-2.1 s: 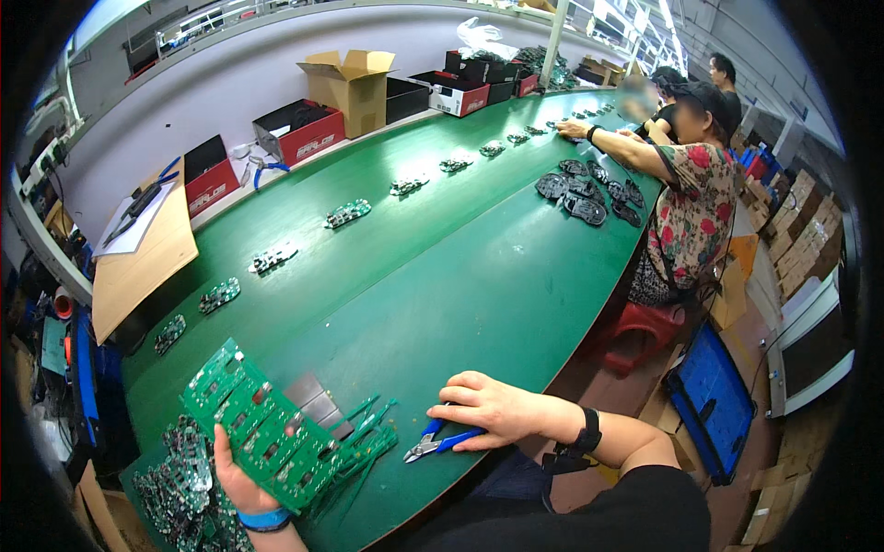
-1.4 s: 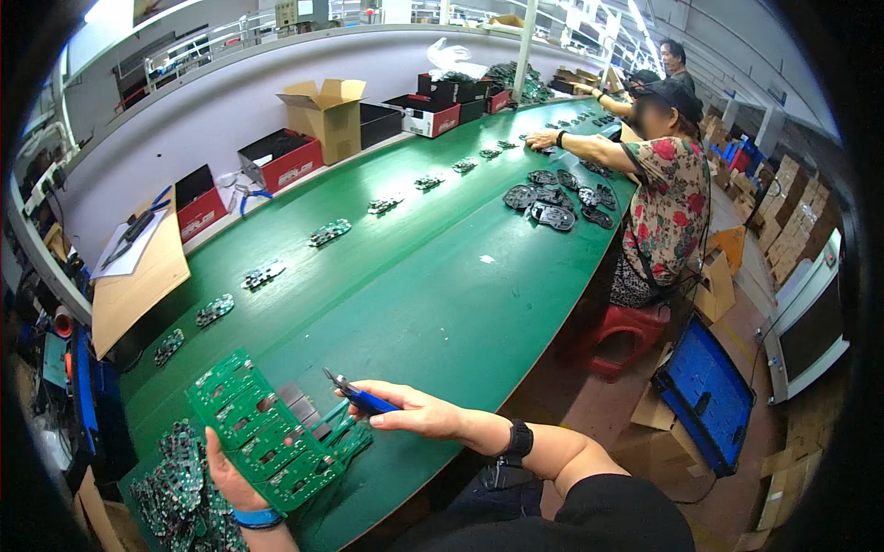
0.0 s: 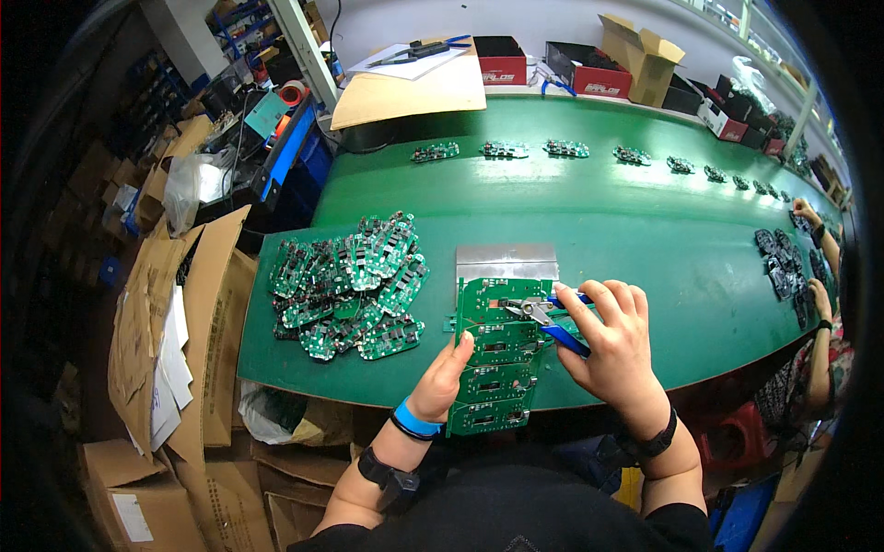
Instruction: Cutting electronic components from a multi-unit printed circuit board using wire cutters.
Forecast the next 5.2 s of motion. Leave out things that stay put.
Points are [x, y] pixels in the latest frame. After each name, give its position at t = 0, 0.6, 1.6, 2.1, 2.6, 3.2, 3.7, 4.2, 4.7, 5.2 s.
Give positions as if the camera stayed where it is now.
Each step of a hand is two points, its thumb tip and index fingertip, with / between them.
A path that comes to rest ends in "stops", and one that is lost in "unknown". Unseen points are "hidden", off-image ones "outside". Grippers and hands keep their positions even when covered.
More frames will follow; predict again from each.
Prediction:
blue-handled wire cutters: [547, 317] [549, 317] [561, 317] [548, 334] [542, 343] [529, 342] [529, 342] [554, 330] [547, 326] [543, 354]
green circuit board panel: [497, 356] [500, 358] [494, 361] [465, 352] [478, 340] [483, 341] [485, 343] [459, 340] [464, 346] [466, 326]
left hand: [469, 333]/[499, 316] [469, 334]/[499, 318] [462, 336]/[491, 324] [415, 321]/[476, 303] [426, 312]/[489, 306] [440, 317]/[485, 302] [442, 316]/[486, 300] [402, 314]/[465, 301] [414, 315]/[474, 295] [406, 299]/[471, 285]
right hand: [568, 345]/[563, 289] [572, 343]/[566, 288] [576, 341]/[577, 294] [562, 356]/[562, 313] [562, 366]/[559, 313] [551, 364]/[543, 311] [553, 366]/[545, 312] [569, 352]/[569, 305] [562, 349]/[562, 303] [566, 377]/[558, 324]

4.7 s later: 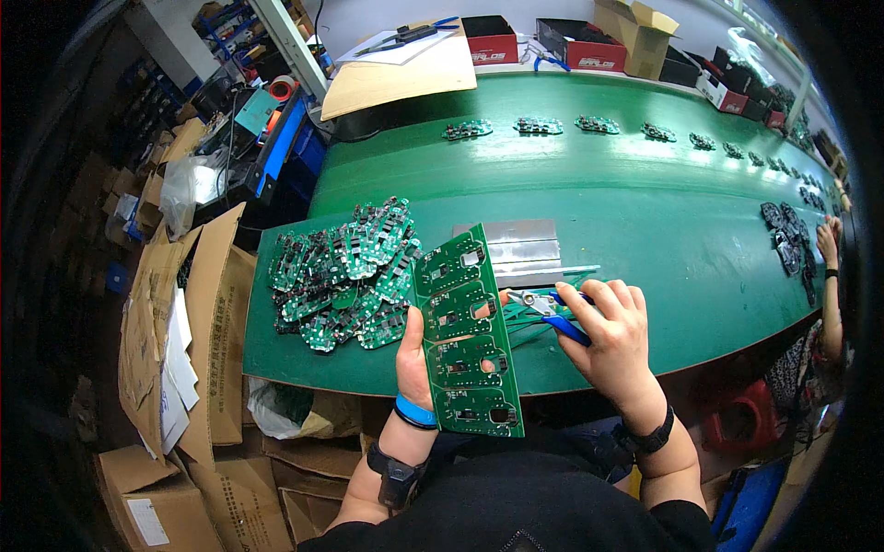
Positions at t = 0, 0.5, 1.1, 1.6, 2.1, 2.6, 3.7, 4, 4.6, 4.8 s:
blue-handled wire cutters: [551, 309] [547, 339] [524, 344] stops
green circuit board panel: [466, 333] [466, 312] stops
left hand: [413, 303]/[474, 279] [403, 287]/[470, 269] [412, 285]/[477, 265] [421, 284]/[476, 264] stops
right hand: [568, 332]/[565, 284] [572, 362]/[562, 307] [551, 368]/[537, 314] stops

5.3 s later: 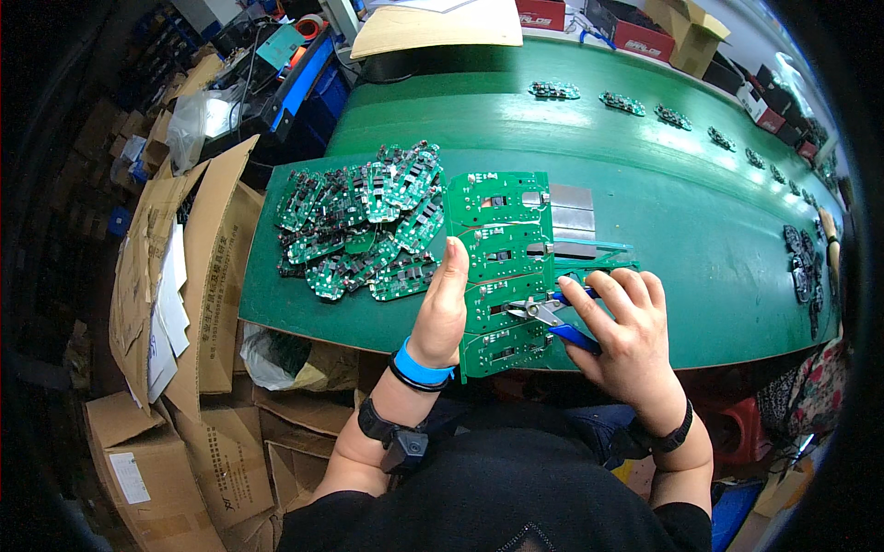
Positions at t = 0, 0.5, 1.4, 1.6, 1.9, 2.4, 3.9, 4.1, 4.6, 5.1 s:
blue-handled wire cutters: [550, 315] [548, 316] [597, 280] [592, 287] [565, 284] [605, 328] [562, 341] [563, 341] [576, 329] [563, 339]
green circuit board panel: [501, 273] [500, 273] [494, 288] [501, 291] [468, 283] [505, 248] [509, 255] stops
left hand: [448, 233]/[507, 220] [446, 235]/[508, 223] [425, 245]/[497, 234] [440, 251]/[504, 238] [416, 240]/[473, 223] [445, 205]/[511, 202] [451, 208]/[525, 206] stops
right hand: [577, 341]/[569, 282] [577, 345]/[567, 284] [602, 306]/[611, 260] [595, 314]/[603, 265] [561, 305]/[578, 262] [610, 351]/[622, 298] [589, 361]/[580, 307] [592, 358]/[579, 310] [599, 349]/[592, 300] [592, 358]/[577, 307]

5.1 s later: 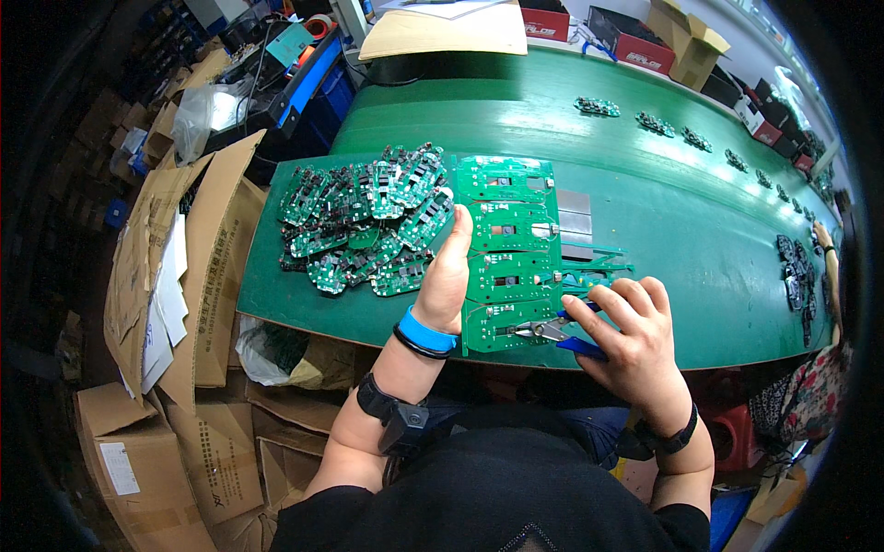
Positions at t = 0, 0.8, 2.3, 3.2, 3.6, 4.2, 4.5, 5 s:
blue-handled wire cutters: [559, 333] [606, 303] [659, 291] stops
green circuit board panel: [508, 254] [497, 261] [493, 272] [557, 190] [568, 197] [596, 177] [584, 155] [611, 189]
thin green scrap strip: hidden hidden [575, 299] [533, 307] [535, 318] stops
left hand: [457, 202]/[529, 206] [440, 217]/[514, 219] [440, 229]/[503, 231] [545, 188]/[556, 164] [556, 198]/[561, 176] [606, 167]/[599, 147] [575, 126]/[561, 128] [628, 147]/[616, 146]
right hand: [586, 354]/[573, 301] [619, 327]/[623, 279] [594, 288]/[601, 284] [590, 272]/[575, 256] [582, 305]/[564, 285] [637, 207]/[637, 215] [667, 209]/[663, 214] [632, 206]/[613, 189]

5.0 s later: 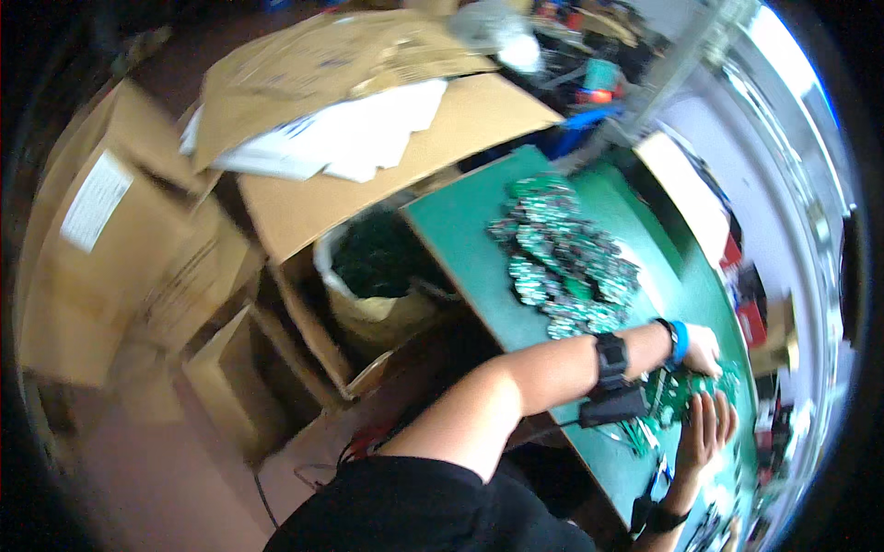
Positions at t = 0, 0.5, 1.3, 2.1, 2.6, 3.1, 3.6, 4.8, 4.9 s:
green circuit board panel: [684, 391] [662, 370] [647, 367] [615, 281] [631, 295] [563, 234] [535, 225] hidden hidden
green circuit board half-panel: hidden hidden hidden [698, 378] [622, 406] [648, 374] [575, 271] hidden hidden
thin green board edge strip: hidden hidden hidden [624, 336] [612, 342] [639, 382] [643, 380] hidden hidden
left hand: [717, 379]/[705, 369] [668, 378]/[667, 349] [644, 362]/[650, 348] [636, 277]/[641, 266] [651, 283]/[656, 275] [602, 221]/[595, 210] [575, 198]/[557, 187] [480, 403]/[484, 385] [486, 403]/[489, 385]
right hand: [694, 412]/[698, 396] [668, 380]/[678, 374] [654, 386]/[668, 374] [711, 357]/[728, 341] [634, 385]/[645, 366] [653, 344]/[652, 326] [589, 233]/[598, 222] [648, 503]/[667, 492] [656, 520]/[678, 510]

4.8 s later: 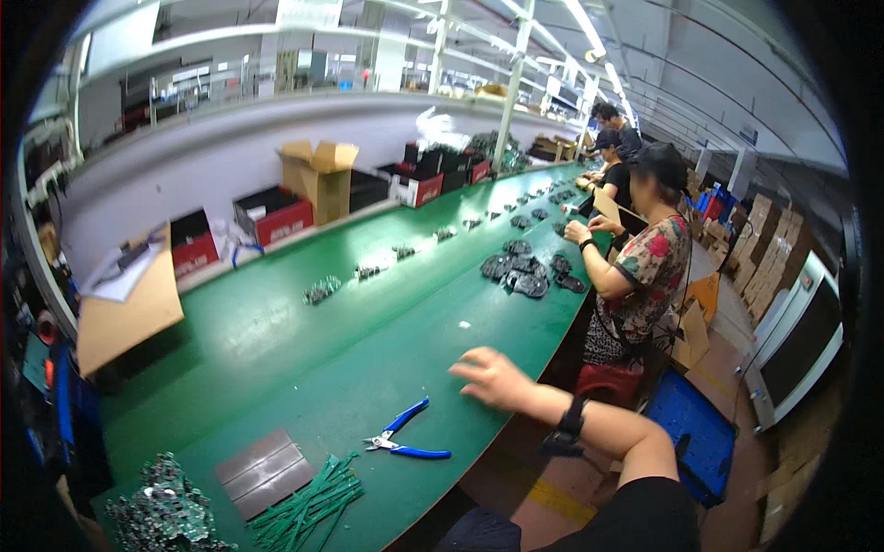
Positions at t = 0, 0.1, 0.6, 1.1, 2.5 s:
blue-handled wire cutters: [395, 436] [395, 436] [395, 436] [395, 436] [372, 428]
left hand: outside outside/[325, 550] outside/[331, 547] outside/[337, 546] outside
right hand: [466, 390]/[455, 369] [497, 362]/[488, 336] [521, 351]/[515, 328] [511, 343]/[506, 323] [399, 418]/[387, 389]

